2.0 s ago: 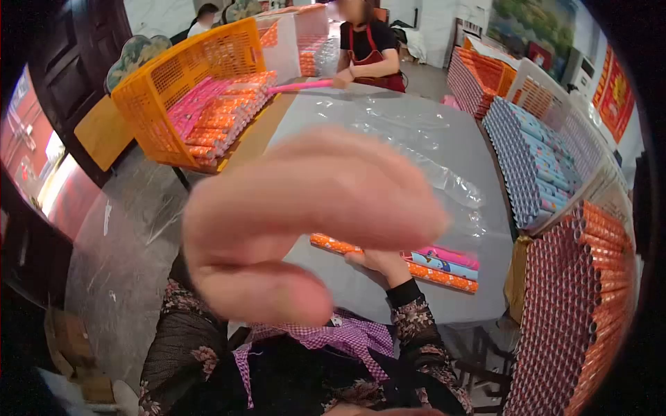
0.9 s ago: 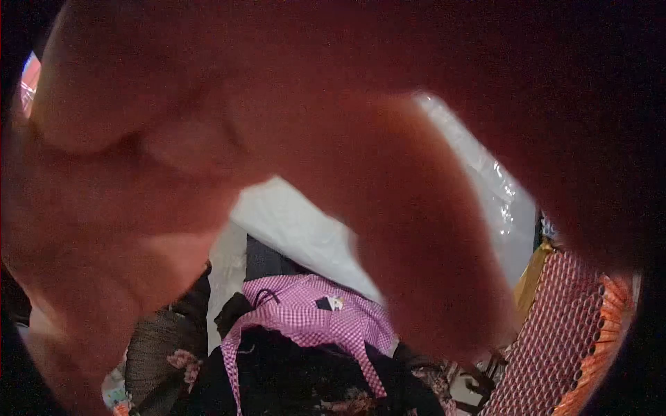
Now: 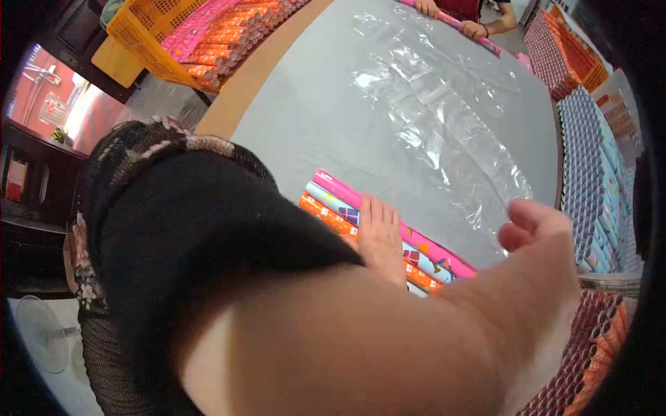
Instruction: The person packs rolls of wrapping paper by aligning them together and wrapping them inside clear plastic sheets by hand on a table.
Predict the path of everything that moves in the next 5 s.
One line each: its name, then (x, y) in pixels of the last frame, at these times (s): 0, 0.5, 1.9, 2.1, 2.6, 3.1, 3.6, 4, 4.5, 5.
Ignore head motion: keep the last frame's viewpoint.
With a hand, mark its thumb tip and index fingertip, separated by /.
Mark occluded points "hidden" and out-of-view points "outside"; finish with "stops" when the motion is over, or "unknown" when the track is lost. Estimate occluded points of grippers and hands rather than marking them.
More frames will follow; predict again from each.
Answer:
bundle of three wrapping paper rolls (pink, blue, orange): (387, 237) (406, 247) (423, 263) (421, 261) (402, 255) (397, 250) (398, 251) stops
clear plastic sleeve: hidden hidden (457, 126) (449, 107) (422, 140) (243, 85) (165, 114) (240, 155) (239, 158) (234, 157)
left hand: (409, 292)/(416, 271) (435, 241)/(441, 225) (498, 174)/(493, 168) (490, 149)/(485, 143) (354, 49)/(359, 54) (160, 59)/(158, 59) (225, 66)/(222, 50) (314, 172)/(320, 166) (307, 183)/(320, 173) (314, 194)/(322, 183)
right hand: (342, 238)/(367, 195) (343, 239)/(360, 209) (343, 232)/(349, 207) (344, 237)/(361, 214) (341, 238)/(366, 201) (338, 237)/(363, 199) (340, 236)/(363, 199) (340, 235)/(365, 192) (340, 235)/(369, 186) (340, 234)/(350, 193)

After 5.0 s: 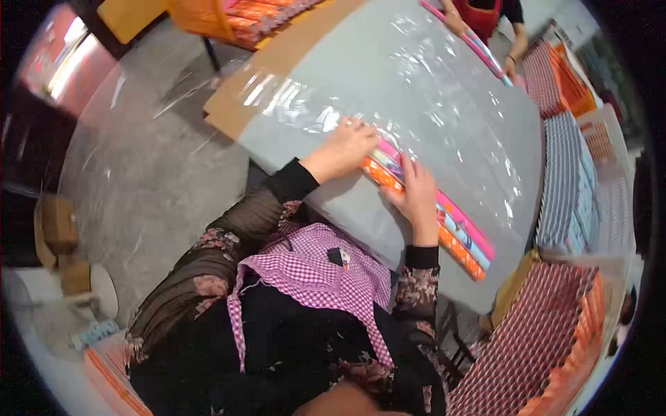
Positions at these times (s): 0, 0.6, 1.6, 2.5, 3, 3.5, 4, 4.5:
clear plastic sleeve: (291, 104) (300, 78) (330, 88) (313, 83) (311, 87) (317, 88) (322, 83) (324, 80)
left hand: (367, 151)/(375, 142) (328, 104)/(328, 90) (384, 158)/(388, 152) (357, 121)/(354, 120) (372, 127)/(368, 125) (373, 130)/(370, 128) (376, 125)/(374, 123) (379, 143)/(379, 142)
right hand: (385, 190)/(402, 153) (386, 190)/(406, 157) (387, 189)/(408, 156) (388, 188)/(409, 154) (390, 190)/(402, 158) (378, 190)/(397, 151) (380, 192)/(387, 153) (377, 193)/(388, 151)

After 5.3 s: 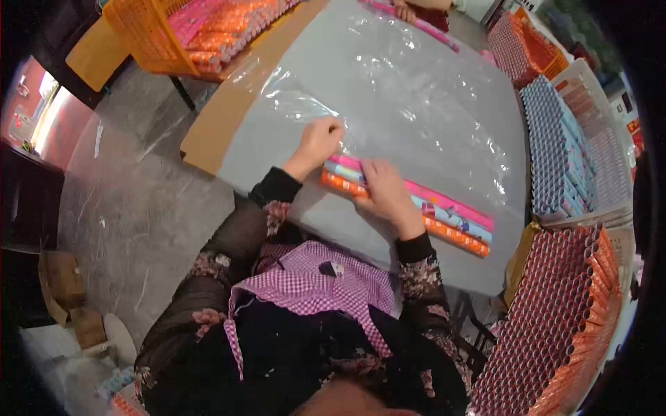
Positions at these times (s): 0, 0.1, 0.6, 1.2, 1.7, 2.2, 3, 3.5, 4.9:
bundle of three wrapping paper rolls (pink, blue, orange): (411, 201) (411, 199) (416, 193) (418, 191) (416, 192) (409, 191) (405, 194) (399, 198) (391, 186)
clear plastic sleeve: (283, 96) (283, 94) (288, 102) (287, 103) (282, 107) (270, 121) (263, 125) (263, 126) (279, 129)
left hand: (340, 130)/(337, 132) (339, 128)/(336, 129) (334, 133)/(333, 130) (334, 147)/(337, 144) (334, 151)/(336, 147) (348, 155)/(348, 154) (332, 158)/(331, 149) (343, 156)/(341, 155) (343, 175)/(342, 170)
right hand: (360, 196)/(363, 159) (361, 196)/(364, 157) (370, 186)/(374, 152) (370, 179)/(374, 148) (365, 172)/(370, 145) (358, 169)/(363, 142) (349, 178)/(356, 147) (347, 181)/(354, 147) (393, 216)/(409, 174)

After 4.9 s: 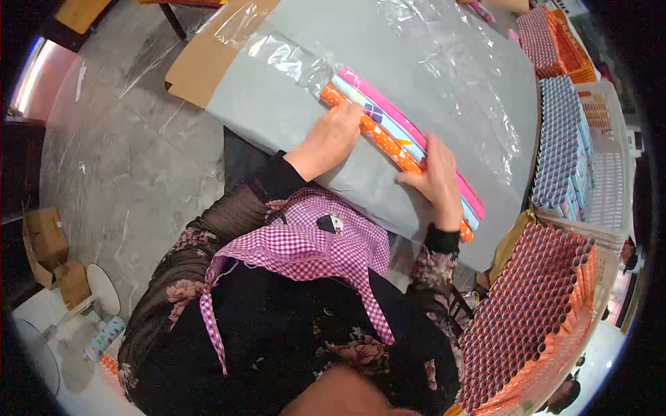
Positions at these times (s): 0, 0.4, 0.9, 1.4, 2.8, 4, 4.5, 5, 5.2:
bundle of three wrapping paper rolls (pink, blue, orange): (406, 142) (408, 144) (402, 147) (389, 132) (367, 109) (351, 86) (361, 99) (351, 88) (345, 89)
clear plastic sleeve: (286, 59) (290, 60) (295, 63) (308, 69) (312, 59) (340, 71) (358, 94) (348, 83) (345, 89)
left hand: (356, 122)/(356, 116) (362, 126)/(361, 120) (371, 124)/(368, 120) (395, 148)/(393, 144) (384, 148)/(383, 142) (410, 202)/(406, 195) (407, 201)/(403, 194) (403, 208)/(403, 202) (405, 220)/(406, 214)
right hand: (403, 175)/(428, 134) (430, 203)/(453, 172) (423, 206)/(445, 178) (411, 195)/(433, 166) (415, 217)/(446, 184) (396, 193)/(421, 171) (415, 206)/(431, 190) (438, 217)/(413, 193) (429, 212)/(404, 193)

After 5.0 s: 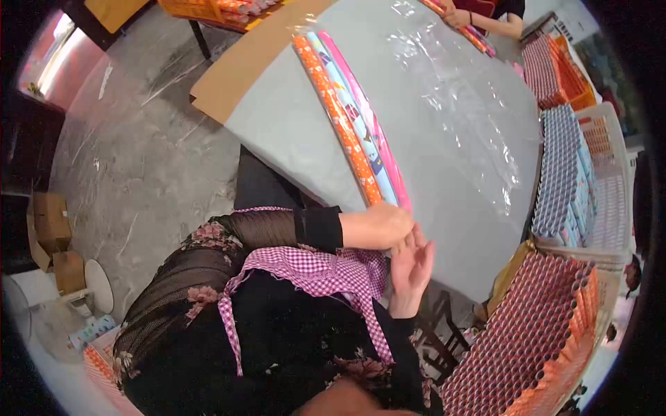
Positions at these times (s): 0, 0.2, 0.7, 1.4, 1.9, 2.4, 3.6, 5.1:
bundle of three wrapping paper rolls (pink, blue, orange): (359, 120) (354, 120) (352, 117) (346, 113) (342, 107) (347, 108) (337, 92) (329, 118)
clear plastic sleeve: (357, 114) (354, 120) (352, 117) (347, 117) (345, 115) (349, 118) (343, 100) (336, 127)
left hand: (402, 232)/(402, 227) (403, 244)/(404, 238) (400, 245)/(395, 239) (390, 233)/(386, 230) (391, 240)/(384, 235) (364, 204)/(382, 183) (360, 174)/(392, 137) (355, 203)/(387, 162)
right hand: (434, 241)/(412, 219) (426, 237)/(404, 219) (415, 242)/(394, 225) (419, 230)/(376, 205) (414, 222)/(373, 193) (413, 221)/(380, 195) (446, 187)/(408, 184) (391, 223)/(386, 210)

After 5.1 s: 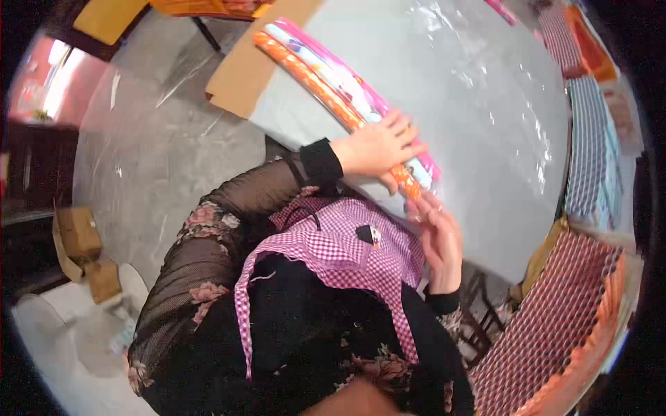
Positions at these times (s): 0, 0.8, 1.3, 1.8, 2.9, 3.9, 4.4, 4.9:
clear plastic sleeve: (364, 109) (369, 121) (375, 122) (368, 118) (369, 123) (367, 122) (365, 120) (361, 113)
right hand: (429, 209)/(423, 193) (459, 213)/(449, 205) (478, 225)/(474, 215) (437, 206)/(440, 200) (459, 229)/(454, 218) (450, 207)/(439, 195) (441, 189)/(435, 182) (450, 189)/(441, 188)

